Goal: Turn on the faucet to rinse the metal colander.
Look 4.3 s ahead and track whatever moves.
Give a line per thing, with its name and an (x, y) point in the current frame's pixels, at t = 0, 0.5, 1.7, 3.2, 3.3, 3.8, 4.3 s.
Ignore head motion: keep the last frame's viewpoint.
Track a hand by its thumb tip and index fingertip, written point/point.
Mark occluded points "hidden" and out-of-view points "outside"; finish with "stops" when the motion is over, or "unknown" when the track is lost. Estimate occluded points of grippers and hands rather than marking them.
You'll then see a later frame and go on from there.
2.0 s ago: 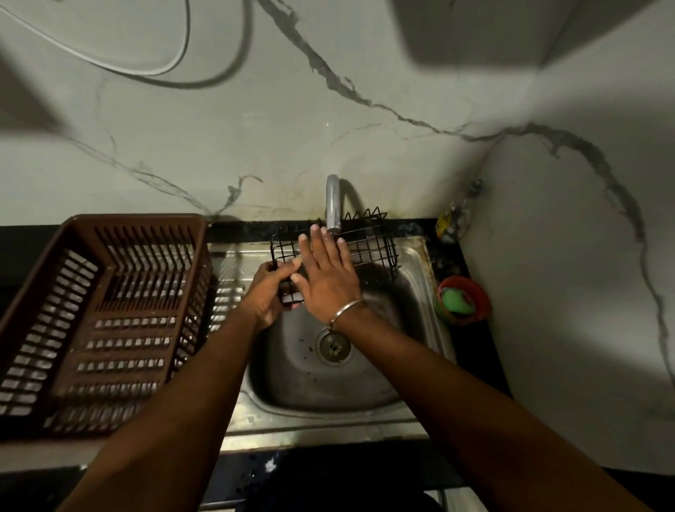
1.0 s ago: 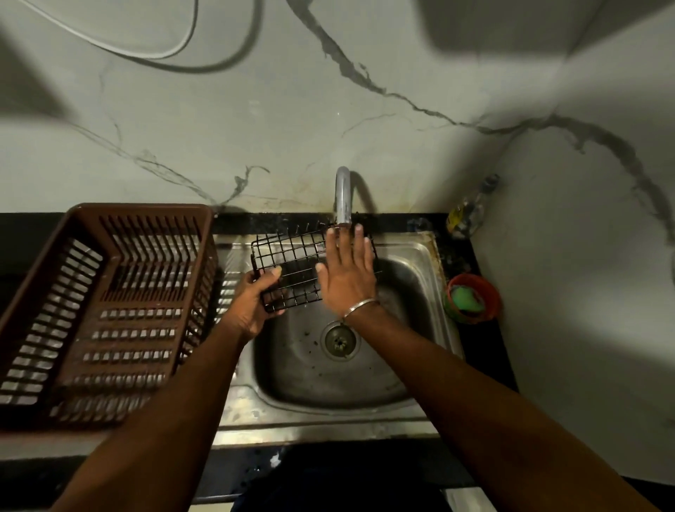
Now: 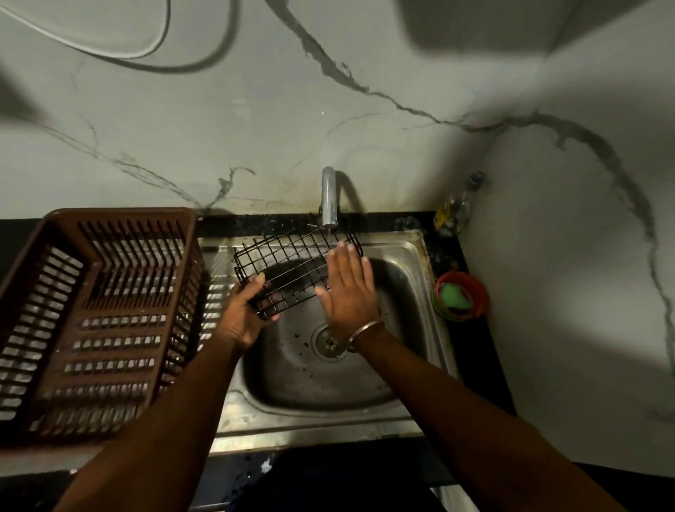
black wire basket: (297, 269) (294, 270) (340, 265) (310, 251) (310, 252) (314, 248) (325, 260)
left hand: (269, 276)/(265, 277) (262, 284)/(264, 285) (304, 270)/(301, 267) (273, 270)/(279, 265) (273, 273)/(279, 267) (276, 270)/(282, 264) (293, 276)/(294, 270)
right hand: (317, 288)/(332, 254) (323, 288)/(342, 254) (308, 270)/(312, 234) (315, 280)/(330, 248) (311, 289)/(325, 254) (309, 303)/(315, 264) (309, 278)/(320, 241)

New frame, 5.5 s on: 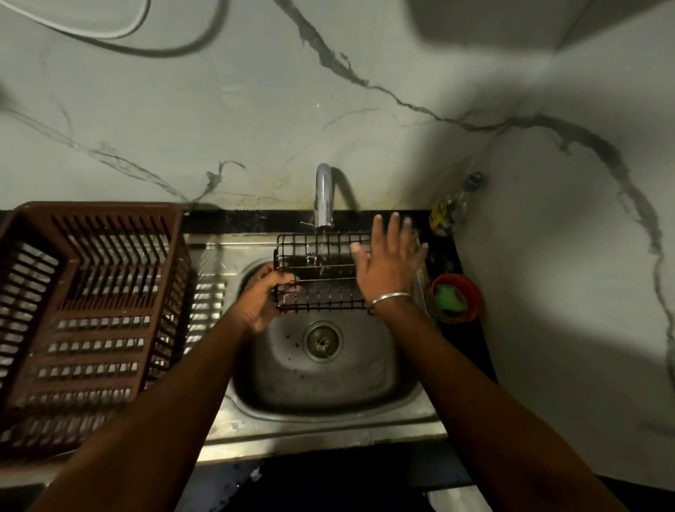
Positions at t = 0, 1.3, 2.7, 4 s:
black wire basket: (337, 270) (327, 289) (330, 299) (335, 291)
left hand: (294, 281)/(295, 272) (270, 281)/(277, 274) (280, 268)/(288, 269) (290, 253)/(299, 258)
right hand: (359, 245)/(382, 219) (384, 277)/(374, 246) (322, 278)/(325, 283) (314, 265)/(310, 270)

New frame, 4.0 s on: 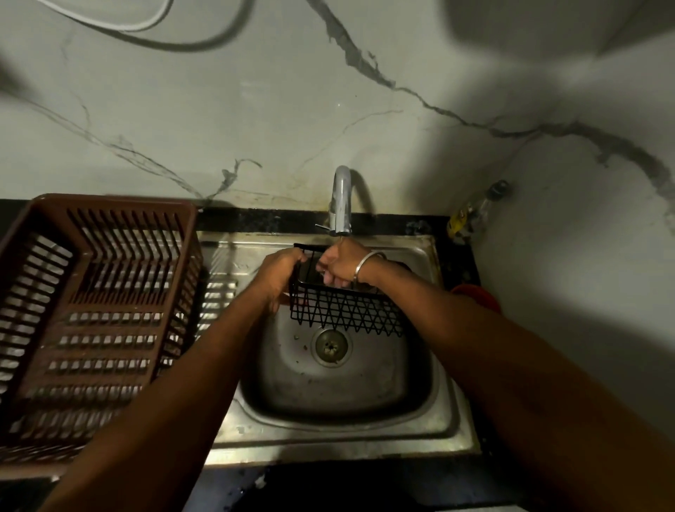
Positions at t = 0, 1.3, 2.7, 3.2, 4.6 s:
black wire basket: (348, 298) (342, 288) (325, 295) (336, 297) (337, 296)
left hand: (305, 257)/(313, 262) (296, 277)/(299, 252) (271, 290)/(270, 260) (286, 292)/(288, 270) (293, 270)/(295, 265)
right hand: (328, 270)/(324, 274) (347, 268)/(333, 265) (326, 255)/(326, 274) (341, 268)/(328, 266) (340, 271)/(333, 271)

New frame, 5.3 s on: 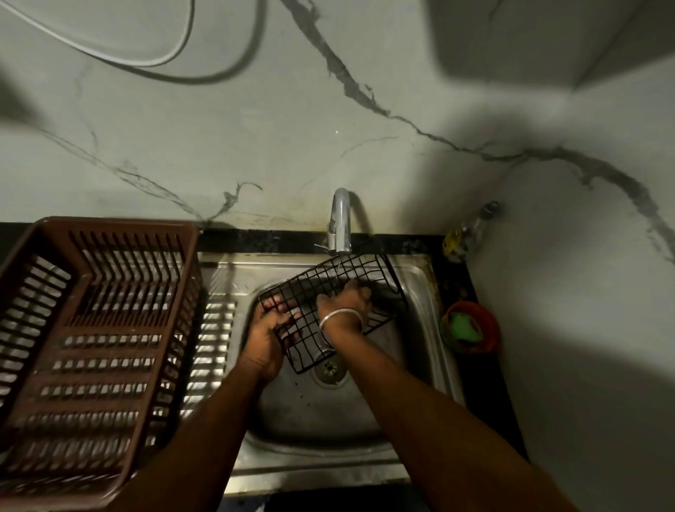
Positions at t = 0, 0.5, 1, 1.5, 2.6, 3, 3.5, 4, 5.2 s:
black wire basket: (329, 306) (347, 318) (343, 319) (337, 317) (324, 289) (325, 294) (332, 300) (350, 305) (337, 315)
left hand: (291, 315)/(289, 299) (285, 311)/(299, 316) (316, 269)/(320, 280) (305, 281)/(316, 291) (274, 279)/(304, 287) (278, 285)/(305, 291) (305, 311)/(311, 316) (318, 324)/(325, 326) (285, 297)/(286, 291)
right hand: (322, 298)/(349, 286) (325, 313)/(360, 291) (331, 311)/(337, 285) (335, 279)/(329, 271) (349, 290)/(338, 286) (344, 289)/(333, 285) (312, 306)/(348, 283) (321, 296)/(361, 287) (335, 286)/(326, 282)

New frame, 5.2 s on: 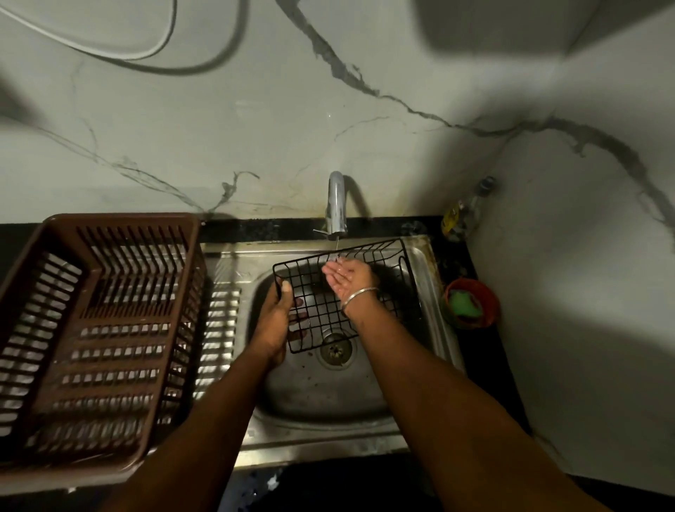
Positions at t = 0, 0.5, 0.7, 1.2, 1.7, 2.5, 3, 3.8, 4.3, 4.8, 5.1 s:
black wire basket: (337, 297) (328, 297) (321, 294) (318, 295) (309, 300) (313, 300) (316, 296) (317, 300) (327, 299) stops
left hand: (286, 281)/(287, 276) (274, 288)/(280, 282) (268, 287)/(275, 283) (262, 284)/(268, 279) (258, 294)/(268, 294) (259, 296)/(269, 288) (264, 283)/(264, 273) (272, 268)/(274, 270) (300, 255)/(277, 248) (307, 259)/(279, 256) (307, 258)/(281, 250)
right hand: (335, 269)/(326, 266) (353, 275)/(340, 271) (347, 266)/(340, 265) (347, 271)/(334, 268) (343, 271)/(332, 269) (331, 286)/(327, 288) (339, 292)/(338, 285) (342, 237)/(339, 230) unknown

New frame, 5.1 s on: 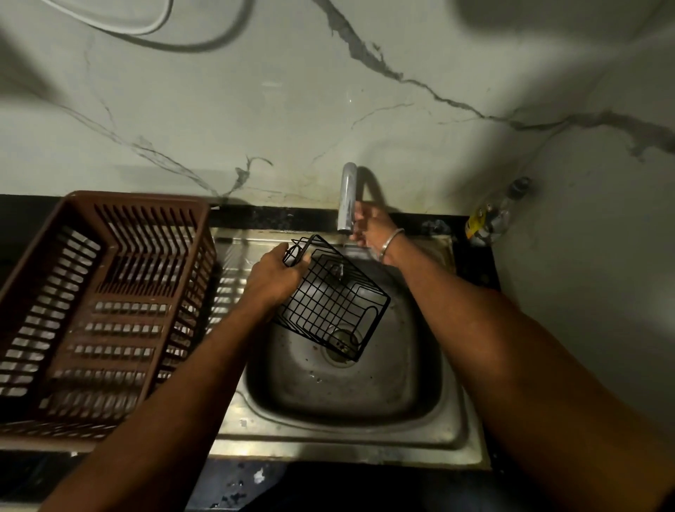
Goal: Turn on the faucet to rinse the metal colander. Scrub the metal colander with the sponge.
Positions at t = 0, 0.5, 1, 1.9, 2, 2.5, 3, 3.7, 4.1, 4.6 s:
black wire basket: (330, 299) (336, 307) (331, 318) (368, 328) (371, 328) (389, 334) (386, 327) (377, 335) (367, 350) (368, 345)
green sponge: (481, 316) (481, 316) (481, 316) (481, 316) (479, 315) (470, 309) (485, 296) (443, 279) (366, 293) (378, 281)
left hand: (312, 253)/(288, 242) (341, 262)/(319, 240) (349, 312)/(346, 255) (350, 290)/(370, 291) (357, 294)/(377, 298) (368, 296)/(393, 297) (358, 286)/(392, 298) (348, 272)/(389, 301) (337, 274)/(386, 288) (331, 271)/(388, 301)
right hand: (352, 222)/(344, 213) (347, 293)/(349, 261) (355, 320)/(361, 276) (410, 353)/(433, 318) (471, 334)/(472, 319) (463, 308)/(488, 291) (495, 293)/(494, 288) (455, 277)/(454, 264) (376, 305)/(364, 274) (384, 290)/(383, 259)

